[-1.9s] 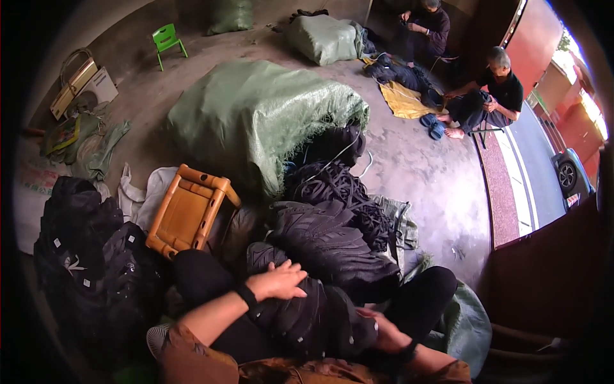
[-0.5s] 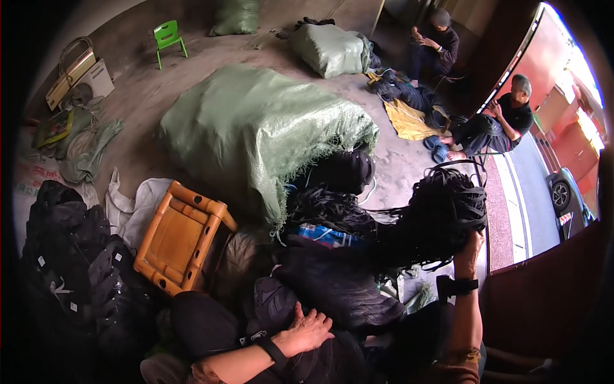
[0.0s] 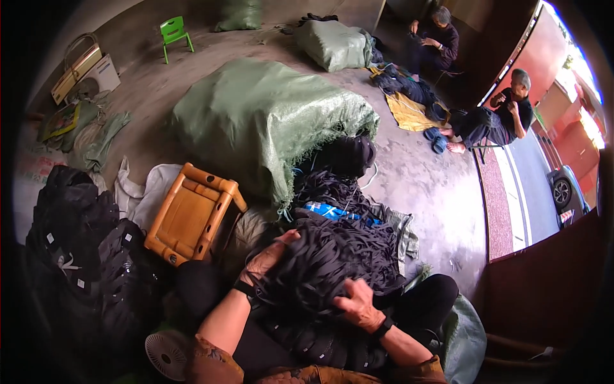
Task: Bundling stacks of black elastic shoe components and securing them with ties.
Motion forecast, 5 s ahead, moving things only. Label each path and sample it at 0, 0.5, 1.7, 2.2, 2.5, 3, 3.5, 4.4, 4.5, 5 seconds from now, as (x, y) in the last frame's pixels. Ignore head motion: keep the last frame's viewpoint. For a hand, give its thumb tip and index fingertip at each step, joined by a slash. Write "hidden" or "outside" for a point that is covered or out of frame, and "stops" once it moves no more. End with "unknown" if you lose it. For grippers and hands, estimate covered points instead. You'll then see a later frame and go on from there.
large bundle of black laces: (321, 261) (332, 243) (384, 223) (545, 185) (506, 195) (385, 239) (312, 101) (246, 222) (246, 222) (239, 233)
small tangled clump of black laces: hidden hidden hidden hidden hidden hidden hidden (383, 321) (379, 322) (392, 335)
left hand: (290, 254)/(298, 236) (291, 231)/(287, 207) (275, 238)/(276, 220) (343, 291)/(355, 278) (326, 254)/(336, 241) (398, 265)/(387, 203) outside (133, 150)/(135, 117) (135, 150)/(136, 135) (152, 207)/(145, 175)
right hand: (339, 306)/(334, 300) (352, 314)/(346, 304) (410, 218)/(412, 201) (580, 181)/(578, 162) (511, 189)/(523, 145) (396, 254)/(404, 204) (371, 353)/(368, 332) (362, 333)/(385, 340) (346, 330)/(376, 331) (388, 349)/(388, 341)

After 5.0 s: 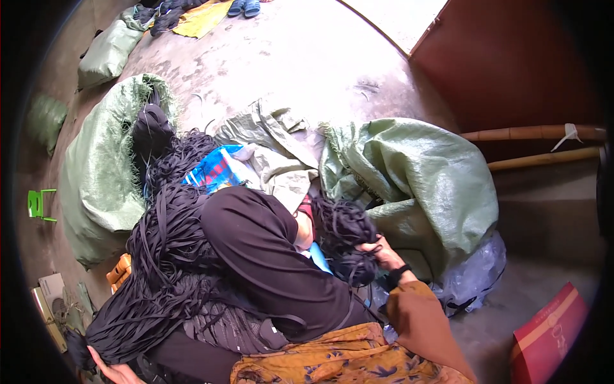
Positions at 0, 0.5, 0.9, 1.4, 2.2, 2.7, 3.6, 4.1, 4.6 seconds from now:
large bundle of black laces: (153, 283) (159, 267) (160, 264) (157, 276) (162, 283) (165, 277) (109, 339) (126, 294) (124, 325)
small tangled clump of black laces: (345, 235) (544, 203) (527, 183) (475, 184) (471, 194) stops
left hand: (101, 349)/(86, 341) (91, 311)/(94, 295) (89, 317)/(95, 303) (94, 321)/(97, 304) (112, 339)/(100, 325) (110, 335)/(110, 321) (111, 359)/(98, 321) (162, 321)/(132, 309) outside
right hand: (359, 248)/(356, 236) (581, 220)/(570, 193) (538, 197)/(551, 180) (465, 208)/(464, 184) (364, 249)/(354, 241) (422, 286)/(421, 276) (136, 348)/(95, 309) (133, 291)/(131, 271) (127, 332)/(122, 305)

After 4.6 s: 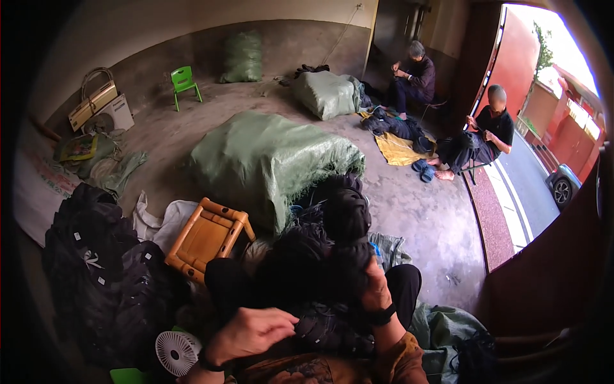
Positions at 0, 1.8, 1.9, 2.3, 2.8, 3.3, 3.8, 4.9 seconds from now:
large bundle of black laces: (331, 252) (290, 276) (288, 277) (274, 274) (328, 192) (313, 248) (291, 254) (309, 269)
left hand: (293, 330)/(291, 327) (278, 291)/(273, 266) (270, 286)/(272, 265) (227, 276)/(250, 254) (332, 208)/(299, 156) (296, 256)/(277, 198) (309, 252)/(270, 202) (310, 279)/(295, 274)
right hand: (367, 257)/(344, 246) (301, 310)/(299, 281) (298, 313)/(296, 284) (285, 330)/(285, 310) (284, 270)/(338, 210) (343, 249)/(300, 254) (322, 252)/(313, 236) (323, 295)/(300, 289)

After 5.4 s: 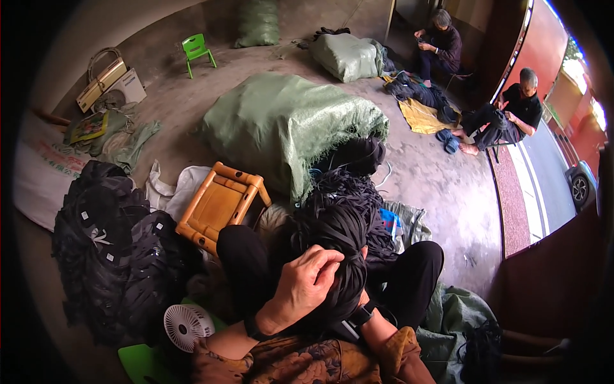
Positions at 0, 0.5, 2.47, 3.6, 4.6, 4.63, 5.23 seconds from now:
large bundle of black laces: (338, 245) (342, 243) (349, 235) (356, 232) (354, 239) stops
left hand: (335, 264)/(338, 257) (340, 263)/(342, 258) (349, 255)/(355, 246) (357, 250)/(365, 235) (347, 245)/(343, 238) (347, 245)/(343, 238) (342, 251)/(334, 244)
right hand: (367, 249)/(327, 253) (368, 250)/(332, 251) (369, 253)/(343, 250) (363, 252)/(347, 245) (367, 251)/(338, 250) (369, 252)/(338, 250) (363, 252)/(333, 246)

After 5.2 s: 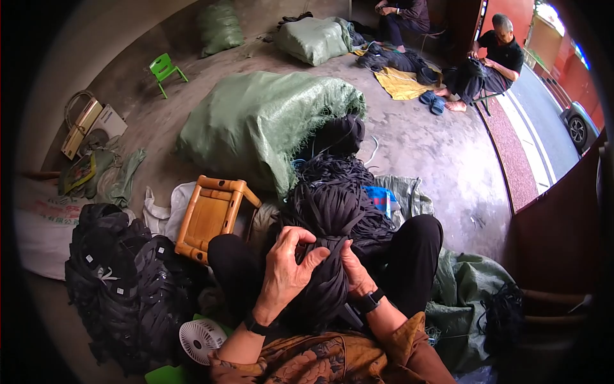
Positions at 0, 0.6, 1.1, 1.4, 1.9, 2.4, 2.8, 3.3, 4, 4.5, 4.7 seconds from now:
large bundle of black laces: (329, 230) (310, 238) (310, 241) (319, 240) (320, 237) (319, 236) (321, 237) (327, 236) (323, 238) (316, 239) (315, 234)
left hand: (318, 246)/(309, 240) (284, 241)/(279, 241) (296, 258)/(294, 260) (304, 266)/(302, 259) (325, 289)/(326, 280) (258, 276)/(271, 276) (363, 322)/(366, 313) (313, 244)/(317, 236) (316, 258)/(309, 249) (303, 252)/(303, 253) (304, 247)/(303, 246)
right hand: (348, 240)/(317, 239) (306, 268)/(318, 227) (309, 273)/(320, 229) (324, 259)/(318, 235) (340, 240)/(320, 239) (345, 235)/(327, 235) (345, 238)/(327, 235) (350, 237)/(326, 245) (338, 249)/(320, 253) (334, 237)/(327, 227) (334, 248)/(336, 235)

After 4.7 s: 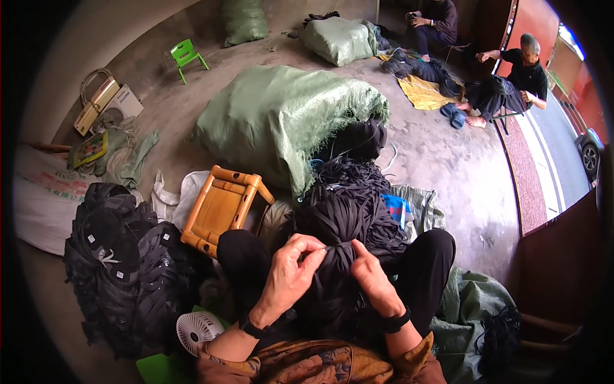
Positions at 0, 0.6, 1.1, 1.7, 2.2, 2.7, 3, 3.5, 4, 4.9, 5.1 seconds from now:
large bundle of black laces: (334, 240) (330, 244) (334, 243) (330, 246) (330, 242) (330, 247) (327, 249) (324, 249) (325, 245) (333, 256) (341, 255)
left hand: (322, 253)/(321, 252) (320, 272)/(324, 273) (320, 290)/(319, 290) (318, 258)/(324, 250) (312, 254)/(313, 247) (315, 259)/(317, 253) (313, 257)/(316, 251) (303, 252)/(300, 245) (305, 249)/(303, 244) (293, 241)/(295, 236) (306, 240)/(309, 245)
right hand: (352, 257)/(352, 242) (336, 267)/(343, 245) (341, 260)/(340, 248) (321, 274)/(336, 255) (321, 276)/(338, 248) (322, 279)/(336, 253) (320, 280)/(336, 257) (323, 273)/(334, 252) (319, 277)/(334, 252) (360, 257)/(336, 244) (373, 253)/(339, 247)

